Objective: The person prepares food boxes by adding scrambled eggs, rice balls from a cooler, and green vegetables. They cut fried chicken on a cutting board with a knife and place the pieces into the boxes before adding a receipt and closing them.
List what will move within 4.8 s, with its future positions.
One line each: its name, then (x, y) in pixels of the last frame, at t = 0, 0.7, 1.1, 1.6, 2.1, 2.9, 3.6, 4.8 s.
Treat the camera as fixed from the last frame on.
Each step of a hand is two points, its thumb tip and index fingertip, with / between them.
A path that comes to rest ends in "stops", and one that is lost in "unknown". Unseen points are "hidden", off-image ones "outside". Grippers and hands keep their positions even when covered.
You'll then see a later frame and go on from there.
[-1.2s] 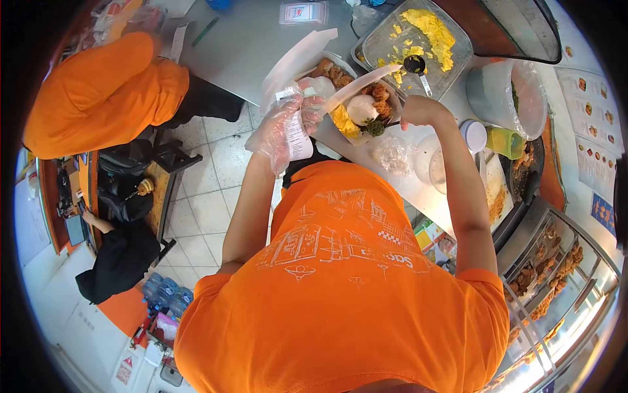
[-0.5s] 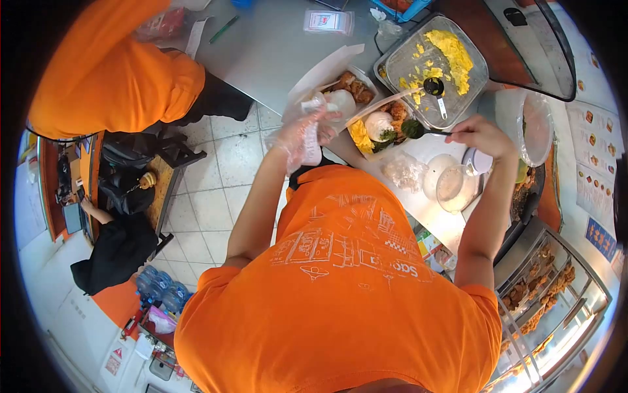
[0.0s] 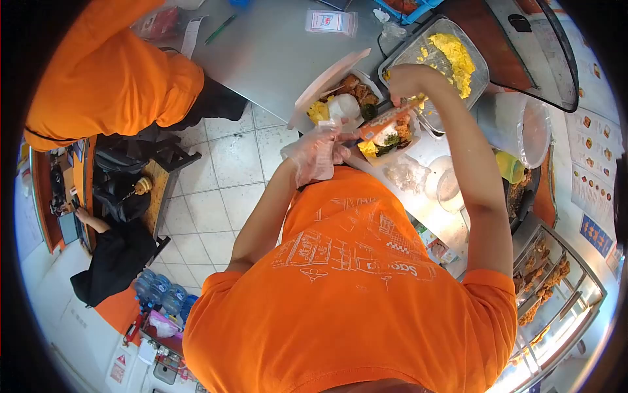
black long-handled spoon: hidden hidden (400, 78) (549, 142) hidden hidden hidden hidden
white paper receipt: (323, 155) (312, 99) (324, 83) (360, 73) (368, 83) (311, 57) (267, 43) hidden
food box with rice, egg, crispy chicken and greens: (387, 136) (387, 136) (387, 136) (387, 136) (387, 136) (377, 125) (330, 68) (330, 68)
food box with rice, egg and brown chicken: (341, 104) (341, 104) (341, 104) hidden hidden (342, 104) (269, 33) hidden
black mesh food cover: (528, 54) (528, 54) (528, 54) (528, 54) (528, 54) (528, 54) (525, 39) (469, 125)
left hand: (338, 125)/(348, 124) (284, 59)/(329, 56) (290, 36)/(330, 34) (356, 27)/(406, 36) (392, 57)/(436, 69) (378, 98)/(366, 64) (392, 100)/(393, 110) (445, 143)/(440, 140)
right hand: (398, 98)/(402, 98) (369, 90)/(371, 87) (429, 88)/(430, 84) (550, 153)/(550, 153) (473, 167)/(471, 167) (390, 136)/(401, 130) (571, 86)/(551, 67) (425, 191)/(432, 188)

